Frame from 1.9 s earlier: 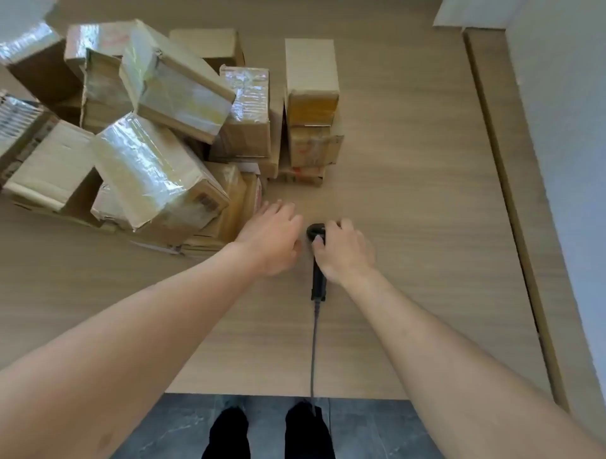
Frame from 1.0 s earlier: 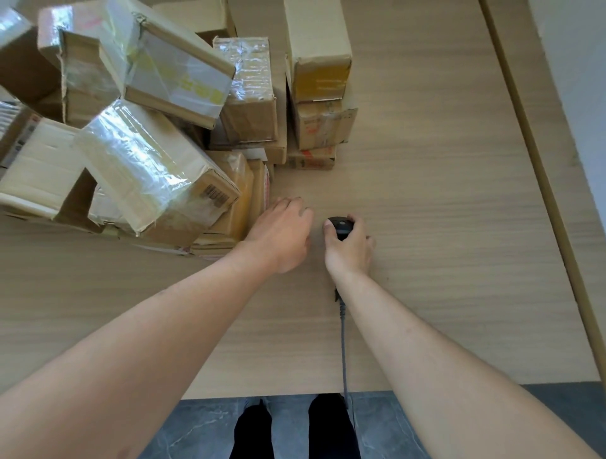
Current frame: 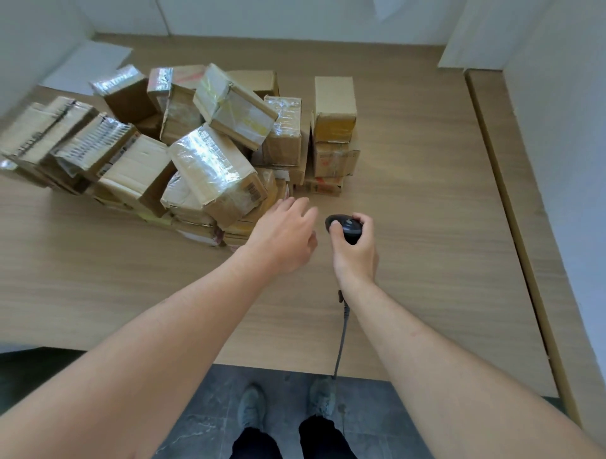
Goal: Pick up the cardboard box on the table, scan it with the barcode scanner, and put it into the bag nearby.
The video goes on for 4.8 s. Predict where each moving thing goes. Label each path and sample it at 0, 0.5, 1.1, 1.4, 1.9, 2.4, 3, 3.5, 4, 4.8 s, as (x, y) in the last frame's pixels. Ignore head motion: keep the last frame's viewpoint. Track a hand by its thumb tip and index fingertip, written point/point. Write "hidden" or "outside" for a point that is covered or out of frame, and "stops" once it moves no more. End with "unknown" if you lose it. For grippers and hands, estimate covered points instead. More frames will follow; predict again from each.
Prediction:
black corded barcode scanner: (346, 228) (327, 191) (296, 182) (284, 189) (239, 205) (204, 249) (186, 300) (162, 310) (115, 318) (2, 300)
cardboard box with shiny clear tape: (217, 174) (217, 174) (209, 165) (199, 166) (178, 187) (160, 228) (164, 296) (161, 301) (133, 298) (61, 265)
left hand: (313, 231)/(310, 212) (265, 187)/(261, 169) (252, 168)/(236, 147) (234, 186)/(211, 146) (187, 211)/(171, 161) (150, 261)/(136, 207) (127, 326)/(137, 281) (120, 329)/(126, 289) (89, 318)/(91, 281) outside
right hand: (336, 222)/(349, 217) (317, 185)/(333, 176) (284, 177)/(301, 169) (273, 183)/(291, 175) (227, 197)/(250, 188) (193, 242)/(218, 233) (177, 295)/(195, 284) (151, 307)/(171, 294) (107, 319)/(120, 303) outside/(13, 276)

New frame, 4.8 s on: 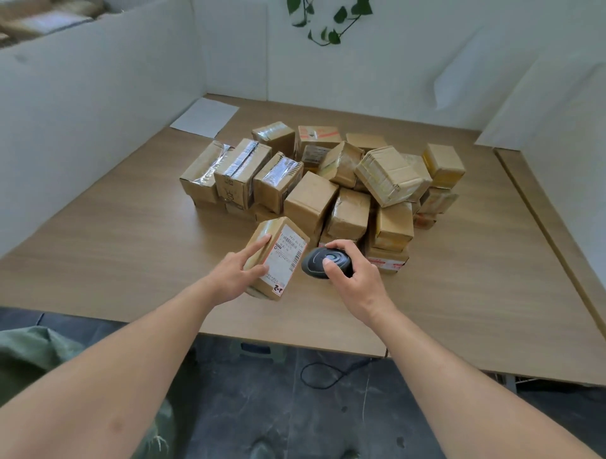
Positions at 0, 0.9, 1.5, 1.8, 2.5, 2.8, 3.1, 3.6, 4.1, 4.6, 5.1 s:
black corded barcode scanner: (327, 263) (152, 366) outside outside (24, 452) (122, 399) (273, 344) (416, 257) (446, 198) (451, 183) (451, 184)
cardboard box with shiny clear tape: (276, 257) (93, 398) outside outside hidden hidden hidden hidden hidden hidden hidden
cardboard box with yellow-striped tape: (388, 175) (388, 175) (388, 175) (388, 175) (388, 175) (388, 175) (388, 175) (388, 175) (388, 175) (370, 175) (373, 187)
left hand: (271, 260)/(269, 230) (89, 413)/(52, 374) outside outside outside/(24, 436) (84, 433)/(85, 388) (221, 367)/(213, 324) (368, 263)/(362, 235) (407, 194)/(401, 178) (428, 166)/(402, 148) (429, 184)/(408, 153)
right hand: (326, 260)/(325, 249) (141, 367)/(146, 343) outside outside/(9, 447) (5, 454)/(31, 422) (110, 398)/(132, 373) (267, 341)/(279, 319) (417, 250)/(423, 245) (449, 190)/(455, 191) (454, 178)/(456, 178) (455, 178)/(454, 178)

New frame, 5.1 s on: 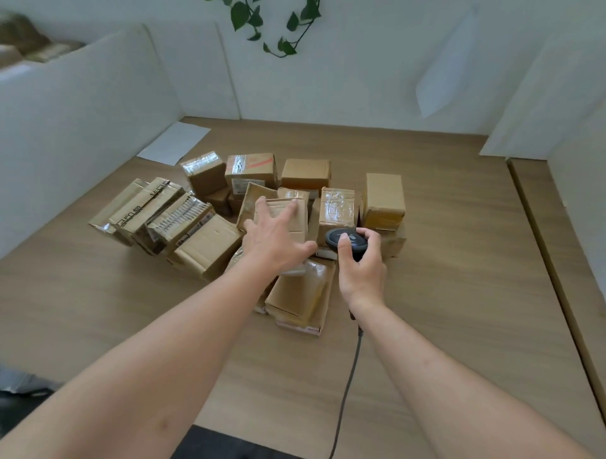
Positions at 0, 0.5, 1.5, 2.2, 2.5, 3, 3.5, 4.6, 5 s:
black corded barcode scanner: (347, 241) (287, 298) (286, 375) (269, 367) (257, 370) (238, 366) (206, 372) (230, 368) (218, 369)
cardboard box with yellow-striped tape: (286, 232) (234, 290) (253, 365) (216, 351) (210, 349) (207, 342) (208, 345) (206, 354) (192, 334)
left hand: (315, 243)/(295, 200) (252, 315)/(244, 259) (263, 397)/(262, 345) (200, 360)/(205, 330) (209, 377)/(196, 329) (189, 376)/(187, 331) (189, 382)/(190, 332) (193, 363)/(185, 323) (176, 344)/(160, 314)
right hand: (348, 236)/(356, 232) (285, 292)/(300, 285) (282, 370)/(295, 363) (266, 363)/(277, 354) (252, 366)/(264, 355) (234, 364)/(243, 350) (203, 376)/(210, 354) (228, 367)/(232, 355) (215, 367)/(221, 355)

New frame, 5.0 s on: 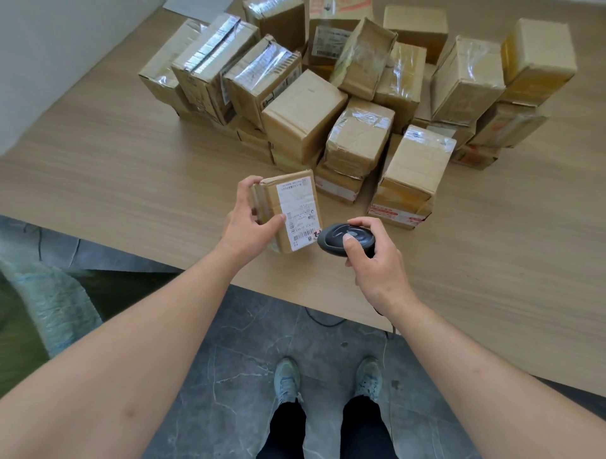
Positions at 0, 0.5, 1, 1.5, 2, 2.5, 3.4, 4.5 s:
black corded barcode scanner: (347, 240) (314, 217) (276, 190) (65, 308) outside outside outside (438, 167)
cardboard box with yellow-striped tape: (288, 211) (244, 176) (179, 150) (40, 309) outside outside hidden hidden
left hand: (281, 216)/(263, 180) (239, 182)/(208, 134) (160, 142)/(94, 65) outside outside outside outside (378, 167)/(387, 137)
right hand: (347, 236)/(347, 226) (315, 211)/(318, 198) (271, 173)/(280, 157) (46, 306)/(60, 276) outside outside outside (441, 157)/(455, 153)

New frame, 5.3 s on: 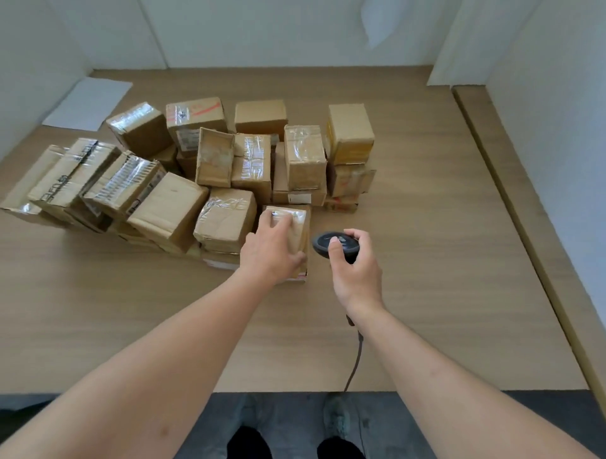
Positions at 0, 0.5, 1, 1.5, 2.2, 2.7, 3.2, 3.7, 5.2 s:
black corded barcode scanner: (336, 246) (327, 268) (284, 318) (280, 323) (262, 324) (233, 316) (202, 322) (207, 317) outside
small cardboard box with amber tape: (286, 235) (272, 269) (244, 315) (242, 312) (212, 311) (207, 304) (210, 302) (208, 301) (10, 417)
left hand: (307, 253)/(289, 216) (297, 299)/(273, 250) (257, 344)/(243, 299) (247, 337)/(231, 299) (208, 338)/(190, 311) (195, 340)/(171, 302) (193, 340)/(173, 301) (189, 327)/(174, 298) outside
right hand: (336, 240)/(344, 234) (327, 261)/(333, 252) (281, 312)/(290, 302) (278, 318)/(286, 310) (258, 319)/(265, 307) (228, 317)/(233, 302) (200, 324)/(204, 305) (205, 318)/(209, 301) outside

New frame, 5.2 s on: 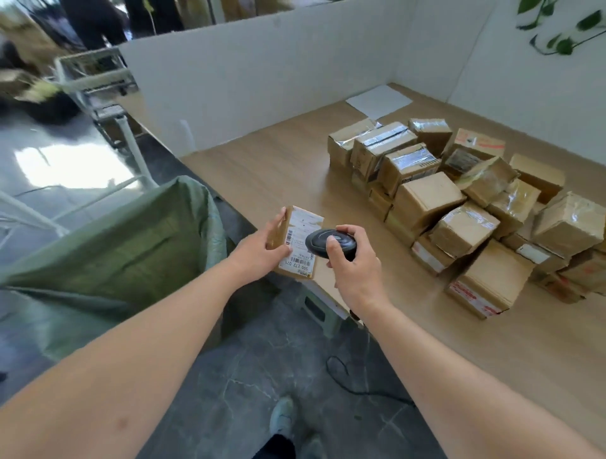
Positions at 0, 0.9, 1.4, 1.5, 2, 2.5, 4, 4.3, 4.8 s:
black corded barcode scanner: (330, 243) (157, 253) (156, 256) (155, 258) (164, 252) (209, 242) (554, 297) (567, 315) outside
small cardboard box with amber tape: (297, 242) (139, 266) (152, 279) (153, 289) hidden hidden hidden hidden hidden
cardboard box with red-and-white tape: (491, 278) (491, 278) (491, 278) (491, 278) (491, 278) (491, 278) (491, 278) (490, 274) (506, 312)
left hand: (294, 246)/(285, 204) (134, 265)/(133, 242) (150, 283)/(154, 268) (149, 286)/(155, 273) (150, 269)/(158, 254) (189, 256)/(198, 234) (527, 288)/(519, 267) (522, 309)/(513, 267) (523, 324)/(505, 281)
right hand: (330, 237)/(335, 232) (153, 248)/(162, 243) (153, 251)/(162, 248) (152, 252)/(162, 249) (159, 246)/(172, 241) (205, 234)/(219, 234) (561, 293)/(564, 298) (574, 311)/(577, 314) outside

